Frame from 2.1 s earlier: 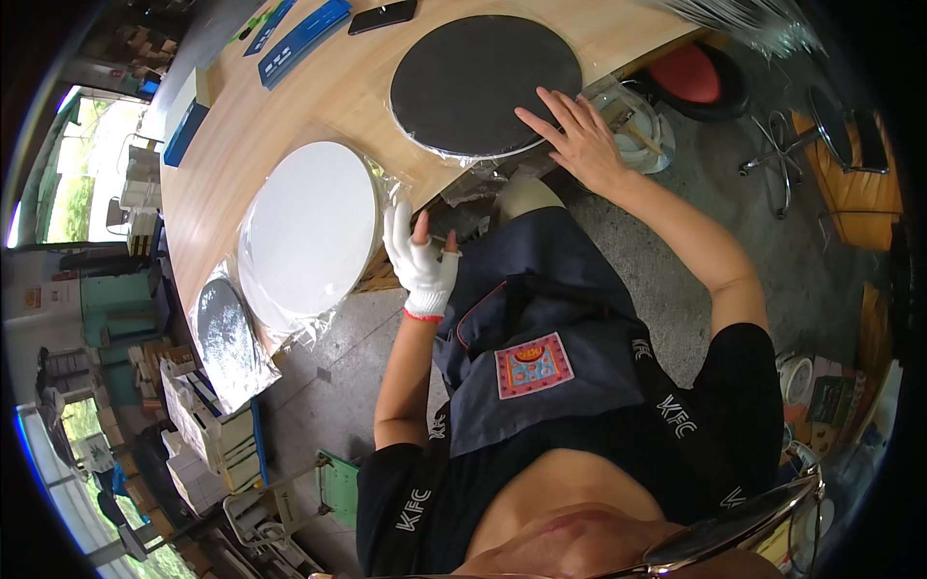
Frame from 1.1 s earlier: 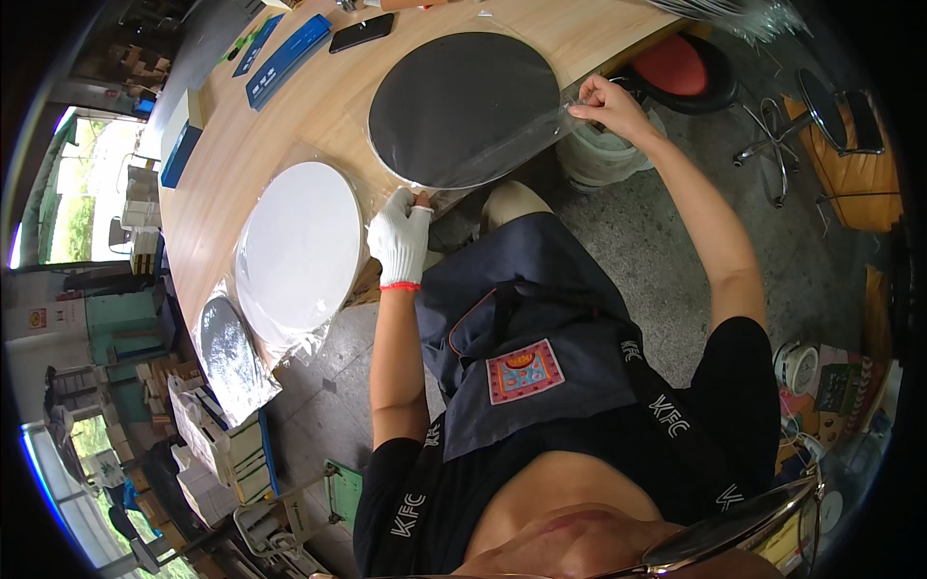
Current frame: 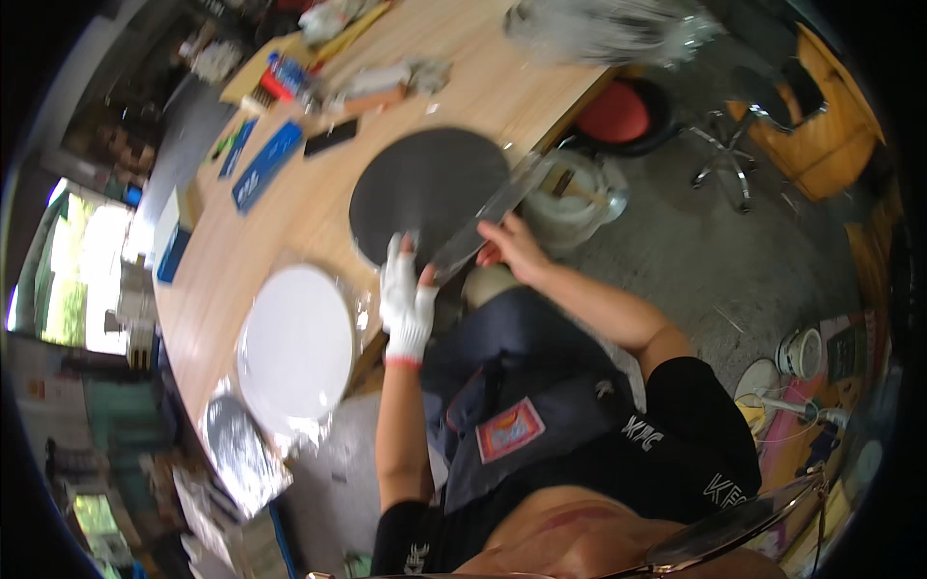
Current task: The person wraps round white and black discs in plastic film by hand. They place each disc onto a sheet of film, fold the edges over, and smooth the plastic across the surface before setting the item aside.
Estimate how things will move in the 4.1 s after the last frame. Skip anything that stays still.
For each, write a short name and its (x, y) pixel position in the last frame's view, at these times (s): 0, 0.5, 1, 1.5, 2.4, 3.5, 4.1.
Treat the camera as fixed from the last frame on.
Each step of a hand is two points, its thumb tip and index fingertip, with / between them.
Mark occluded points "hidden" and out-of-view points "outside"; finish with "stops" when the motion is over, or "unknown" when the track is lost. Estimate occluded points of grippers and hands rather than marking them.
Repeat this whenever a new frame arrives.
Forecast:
black disc in clear plastic sleeve: (432, 198) outside outside hidden hidden hidden hidden
white disc in clear plastic sleeve: (297, 343) (297, 343) (297, 343) (297, 343) (309, 339) (315, 334) (316, 333)
left hand: (427, 272)/(402, 243) (449, 307)/(436, 281) (481, 325)/(475, 297) (456, 348)/(451, 324) (332, 327)/(331, 302) (336, 319)/(328, 297) (336, 320)/(328, 300)
right hand: (479, 222)/(479, 222) outside outside (422, 210)/(411, 208) (382, 278)/(378, 275) (384, 271)/(377, 267) (370, 315)/(337, 285)

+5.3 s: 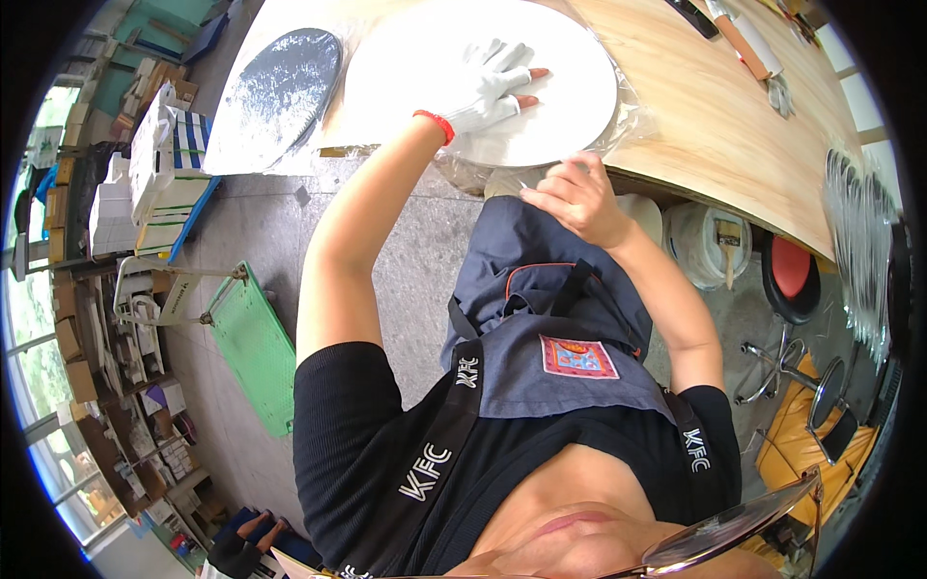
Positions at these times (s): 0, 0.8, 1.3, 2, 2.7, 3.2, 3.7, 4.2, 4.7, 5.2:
white disc in clear plastic sleeve: (507, 80) (508, 85) (506, 83) (500, 80) (500, 80) (500, 82) (500, 79) (519, 87) (519, 94) (513, 83)
bare white disc: hidden hidden hidden (498, 93) (495, 100) (494, 102) (493, 101) (530, 139) (582, 148) (768, 210)
left hand: (532, 99)/(547, 71) (481, 181)/(498, 149) (478, 179)/(482, 163) (511, 210)/(524, 197) (500, 210)/(513, 173) (498, 209)/(514, 173) (504, 211)/(514, 169) (502, 214)/(510, 194) (497, 205)/(491, 184) (482, 219)/(485, 192)
right hand: (532, 198)/(525, 187) (529, 202)/(532, 191) (533, 188)/(534, 179) (531, 153)/(520, 128) (528, 154)/(520, 126) (528, 154)/(520, 126) (526, 155)/(517, 124) (546, 206)/(544, 190) (589, 191)/(567, 188) (771, 284)/(766, 279)

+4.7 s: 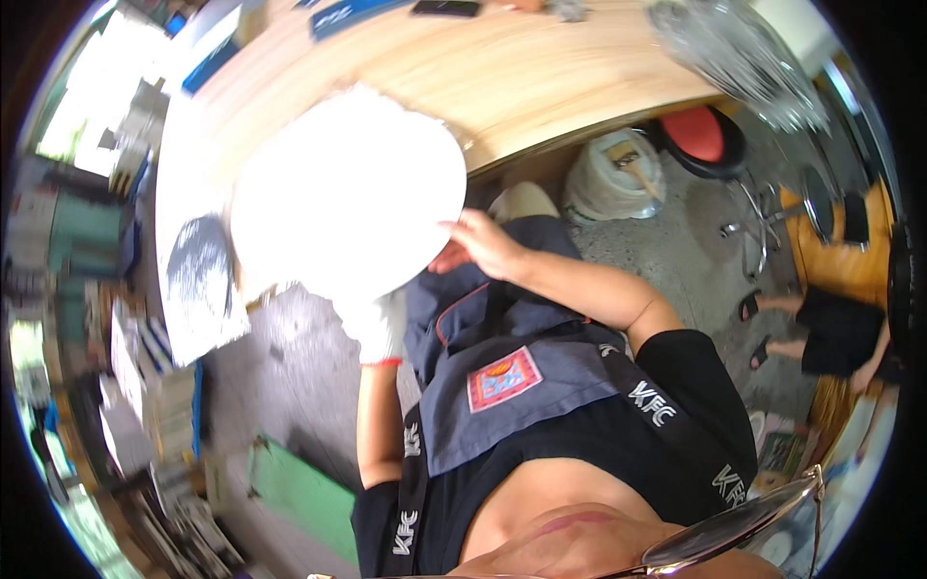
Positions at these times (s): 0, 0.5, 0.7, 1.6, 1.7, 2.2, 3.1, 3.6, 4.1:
white disc in clear plastic sleeve: (355, 181) (346, 175) (345, 172) (355, 194) (357, 182) (449, 121) (482, 97) stops
bare white disc: (374, 200) (570, 112) (640, 76) (631, 79) stops
clear plastic pack of black discs: (203, 282) (203, 282) (203, 282) (203, 282) (203, 282) (203, 282) (198, 286) (181, 280) (320, 217)
left hand: (393, 274)/(378, 261) (391, 292)/(378, 270) (408, 307)/(401, 299) (379, 285)/(401, 286) (409, 292)/(428, 284) (395, 272)/(414, 256) (241, 309)/(229, 313) (166, 272)/(170, 266) (343, 200)/(331, 177)
right hand: (444, 218)/(430, 227) (663, 164)/(657, 164) (675, 128)/(668, 125) (414, 222)/(406, 250) (417, 203)/(405, 233) (565, 97)/(538, 105) (536, 212)/(514, 223) (506, 247)/(489, 254) (377, 143)/(379, 136)

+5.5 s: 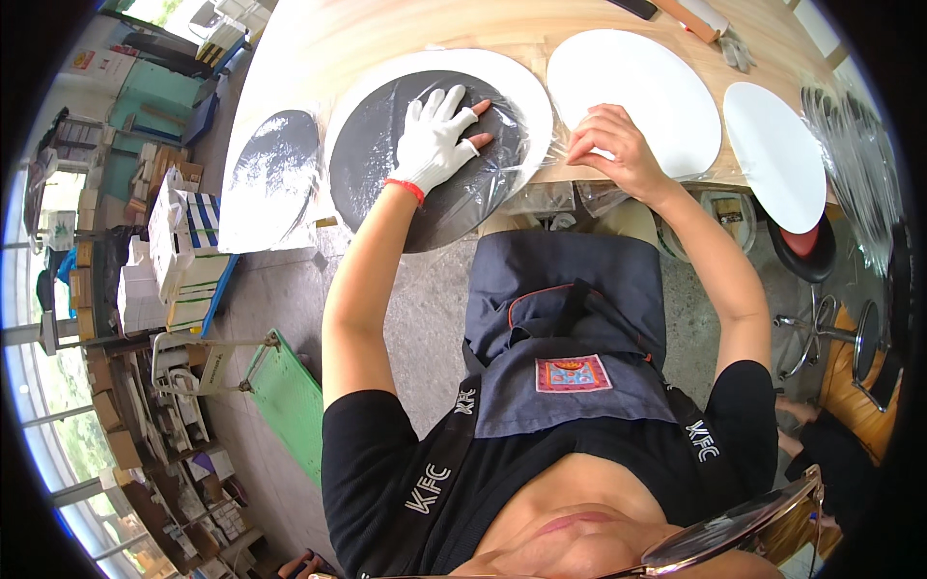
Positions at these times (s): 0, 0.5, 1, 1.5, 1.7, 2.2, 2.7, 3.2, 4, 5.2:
clear plastic pack of black discs: (429, 159) (423, 161) (419, 162) (418, 161) (414, 162) (419, 163) (413, 171) (415, 180) (416, 177) (390, 161)
left hand: (486, 136)/(483, 103) (489, 138)/(487, 104) (458, 138)/(460, 107) (449, 159)/(446, 127) (452, 157)/(447, 127) (454, 158)/(449, 127) (455, 158)/(449, 128) (472, 243)/(477, 232) (429, 251)/(411, 231) (387, 204)/(382, 183)
right hand: (570, 160)/(569, 148) (517, 195)/(521, 188) (481, 192)/(478, 176) (486, 225)/(468, 189) (443, 231)/(442, 206) (469, 259)/(452, 237) (456, 291)/(449, 289) (512, 216)/(508, 213) (465, 211)/(453, 194) (435, 200)/(411, 174)

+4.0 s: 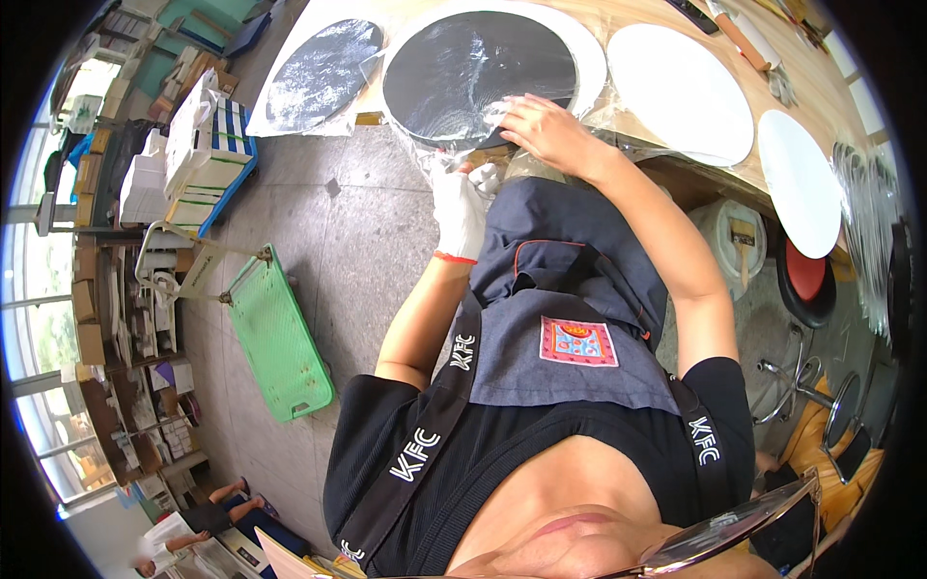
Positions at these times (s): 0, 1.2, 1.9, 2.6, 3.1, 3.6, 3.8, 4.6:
clear plastic pack of black discs: (478, 78) (470, 57) stops
left hand: (461, 166)/(447, 145) (435, 110)/(433, 94) (436, 107)/(438, 94) (434, 108)/(435, 95) (450, 110)/(432, 94) (456, 113)/(431, 94) stops
right hand: (506, 136)/(498, 120) (481, 118)/(463, 93) (481, 113)/(464, 93) (484, 121)/(466, 91) (488, 120)/(469, 87) (486, 122)/(469, 90) (487, 122)/(469, 90) (475, 118)/(472, 88)

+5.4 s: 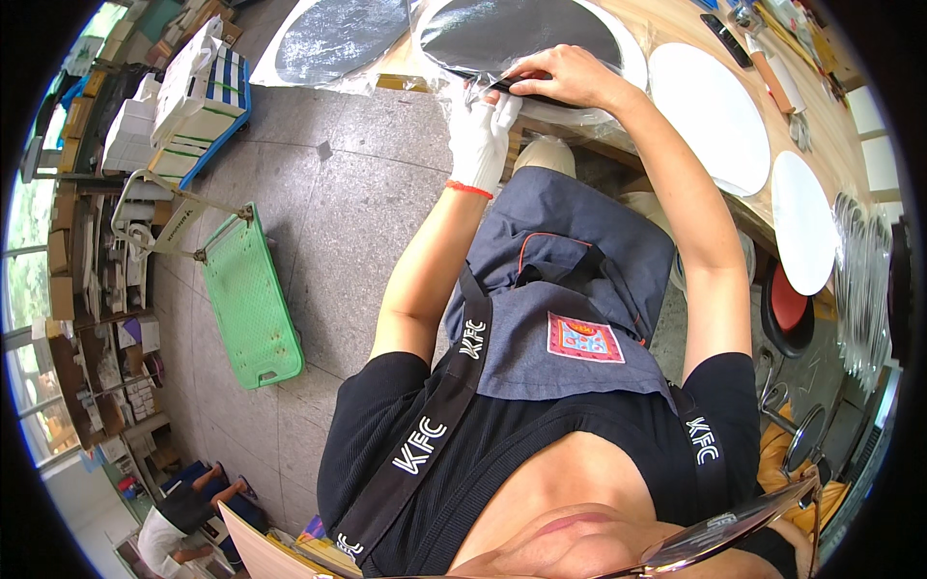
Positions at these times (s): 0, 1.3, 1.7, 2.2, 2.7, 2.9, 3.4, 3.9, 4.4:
clear plastic pack of black discs: (520, 42) (514, 63) (494, 66) (524, 38) (531, 33) stops
bare matte black disc: (521, 46) (545, 110) (546, 114) (717, 190) (778, 224) (725, 275) (696, 292) (705, 270) (696, 285)
left hand: (490, 93)/(478, 76) (470, 107)/(497, 97) (463, 93)/(488, 90) (543, 171)/(553, 143) (685, 207)/(695, 202) (674, 176)/(689, 167) (665, 145)/(678, 144) (657, 151)/(662, 142) (644, 142)/(650, 142)
right hand: (515, 89)/(512, 73) (547, 200)/(548, 180) (599, 164)/(588, 151) (769, 289)/(759, 271) (798, 326)/(800, 315) (770, 347)/(767, 331) (753, 352)/(746, 344) (752, 342)/(744, 330) (751, 356)/(743, 345)

